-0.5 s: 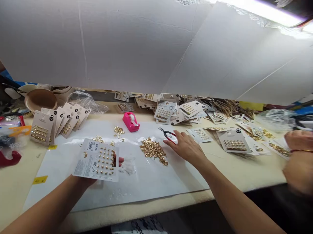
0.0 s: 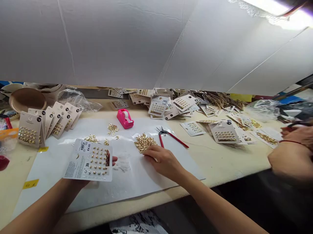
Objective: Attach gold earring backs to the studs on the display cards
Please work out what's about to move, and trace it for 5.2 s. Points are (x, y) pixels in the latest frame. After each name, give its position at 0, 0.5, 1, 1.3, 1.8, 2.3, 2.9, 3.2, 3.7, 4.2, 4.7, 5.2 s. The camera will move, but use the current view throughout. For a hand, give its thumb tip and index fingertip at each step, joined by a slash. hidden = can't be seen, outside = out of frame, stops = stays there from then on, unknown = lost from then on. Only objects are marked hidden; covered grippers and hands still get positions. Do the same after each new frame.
earring display card with gold studs: (90, 161) (88, 161) (90, 163) (91, 165) (92, 168) (93, 170) (92, 168) (96, 171) (90, 159) (97, 145) (41, 131) (38, 136)
left hand: (79, 150)/(99, 150) (84, 150)/(105, 155) (88, 152)/(107, 156) (87, 153)/(109, 156) (99, 143)/(114, 144) (100, 147)/(109, 149) (101, 149)/(108, 151) (107, 156)/(103, 158) (94, 146)/(95, 148) (93, 145)/(93, 138) (40, 130)/(40, 119) (2, 75)/outside
right hand: (149, 152)/(144, 154) (147, 158)/(143, 160) (138, 157)/(138, 159) (117, 153)/(114, 153) (112, 154)/(108, 154) (111, 155)/(107, 156) (111, 155)/(110, 156) (113, 156)/(111, 158) (107, 166)/(107, 160) (110, 153)/(107, 154) (103, 156)/(102, 155) (103, 159)/(103, 158)

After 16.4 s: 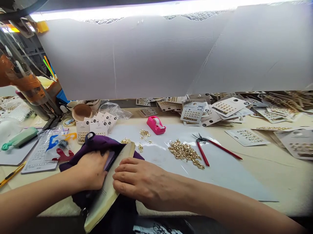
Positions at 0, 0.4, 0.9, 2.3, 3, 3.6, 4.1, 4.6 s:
worn book with yellowed pages: (109, 187) (110, 190) (105, 191) (89, 185) stops
lilac glasses case: (109, 162) (109, 165) (102, 143) (120, 125) (120, 137) (125, 132) (118, 126) (114, 122)
pink cleaning cloth: hidden hidden hidden (121, 123) (120, 136) (120, 132) (120, 125) hidden
small flat paper packet: hidden hidden hidden (130, 126) (132, 131) (134, 135) (146, 150) (168, 175)
left hand: (106, 169)/(109, 153) (110, 167)/(111, 155) (98, 136)/(99, 117) (109, 112)/(115, 111) (115, 121)/(119, 124) (118, 117)/(120, 118) (106, 112)/(113, 112) (128, 113)/(124, 115)
right hand: (122, 188)/(118, 191) (123, 191)/(115, 189) (125, 154)/(121, 144) (139, 130)/(123, 127) (130, 137)/(137, 135) (130, 115)/(126, 114) (151, 125)/(144, 122) (130, 135)/(117, 116)

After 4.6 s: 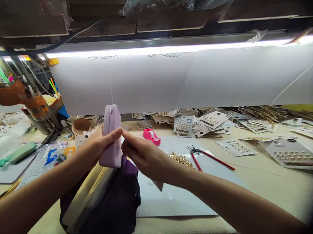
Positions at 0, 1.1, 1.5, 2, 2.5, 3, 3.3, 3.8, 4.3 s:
dark purple fabric bag: (102, 198) (110, 202) (109, 199) (103, 194) (103, 194) (103, 194) (103, 194) (104, 195) (99, 188)
worn book with yellowed pages: (88, 195) (104, 201) (102, 203) (102, 195) (102, 195) (102, 195) (102, 195) (109, 198) hidden
lilac glasses case: (112, 136) (102, 157) (103, 183) (102, 182) (101, 182) (101, 182) (101, 182) (105, 184) hidden
small flat paper packet: (158, 184) hidden hidden (109, 169) hidden hidden hidden hidden hidden
left hand: (123, 129)/(120, 131) (102, 176)/(100, 147) (96, 177)/(101, 176) (108, 175)/(107, 174) unknown
right hand: (126, 148)/(114, 131) (140, 179)/(122, 190) (132, 174)/(116, 176) (108, 151)/(103, 149) (173, 172)/(166, 171) (157, 197)/(153, 199) (144, 203)/(138, 196) (167, 191)/(156, 195) (115, 143)/(108, 145)

